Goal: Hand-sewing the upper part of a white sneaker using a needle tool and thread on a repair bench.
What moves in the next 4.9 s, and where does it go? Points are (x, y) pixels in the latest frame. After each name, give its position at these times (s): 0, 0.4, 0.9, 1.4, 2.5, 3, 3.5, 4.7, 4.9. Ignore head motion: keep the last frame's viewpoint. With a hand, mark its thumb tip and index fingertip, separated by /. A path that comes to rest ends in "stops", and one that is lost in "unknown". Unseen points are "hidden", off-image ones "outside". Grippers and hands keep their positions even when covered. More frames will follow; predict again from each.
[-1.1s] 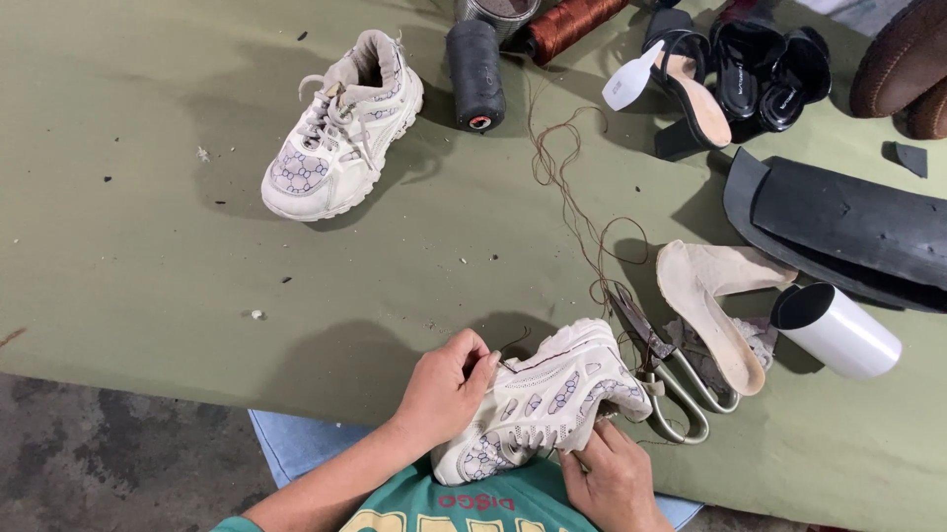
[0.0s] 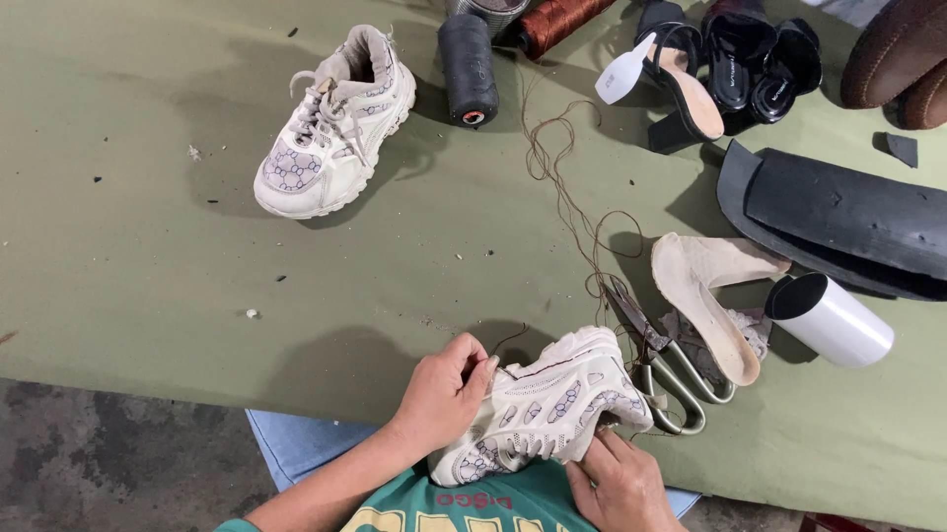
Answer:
white patterned sneaker: (540, 406) (543, 409) (560, 372) (556, 367) (522, 337) (529, 354) (530, 357) (503, 389) (512, 398)
short brown stitching thread: (502, 350) (501, 351) (476, 358) (479, 358) (471, 332) (491, 347) (473, 363) (459, 401) (459, 401)
left hand: (491, 361)/(480, 378) (493, 362)/(479, 381) (458, 361)/(461, 369) (458, 366)/(467, 348) (452, 333)/(455, 343) (481, 355)/(485, 365) (470, 373)/(465, 379) (531, 347)/(523, 299) (541, 360)/(541, 306)
right hand: (570, 461)/(573, 442) (566, 465)/(559, 433) (559, 449)/(549, 437) (545, 435)/(549, 420) (555, 398)/(558, 391) (559, 385)/(572, 375) (555, 411)/(547, 392) (535, 438)/(542, 428) (546, 450)/(548, 444)

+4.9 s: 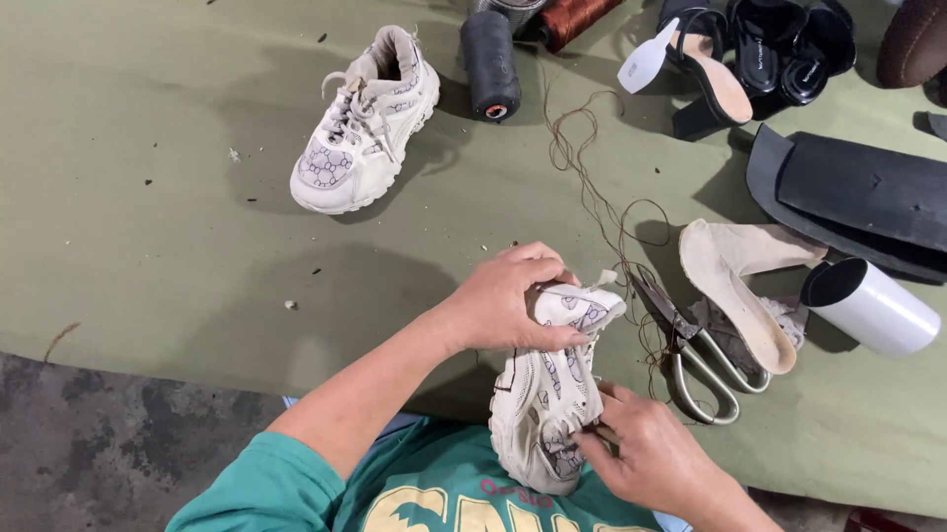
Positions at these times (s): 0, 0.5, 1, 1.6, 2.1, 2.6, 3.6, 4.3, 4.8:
white patterned sneaker: (547, 381) (573, 358) (583, 353) (583, 350) (580, 351) (565, 352) (614, 397) (581, 365) (577, 330)
wooden-handled sewing awl: hidden hidden hidden hidden hidden hidden hidden (716, 476) (642, 352)
short brown stitching thread: (502, 386) (502, 386) (477, 340) (477, 336) (475, 338) (523, 382) stops
left hand: (577, 341)/(574, 290) (564, 328)/(557, 253) (519, 374)/(522, 364) (522, 370)/(514, 367) (520, 370)/(512, 367) (492, 307)/(489, 289) (643, 378)/(661, 301) (563, 351)/(590, 270) (611, 419)/(534, 291)
right hand: (581, 433)/(583, 427) (594, 436)/(603, 436) (602, 425)/(597, 422) (594, 425)/(589, 401) (593, 422)/(589, 405) (596, 416)/(592, 402) (631, 461)/(633, 446) (703, 504)/(705, 442) (601, 360)/(624, 327)

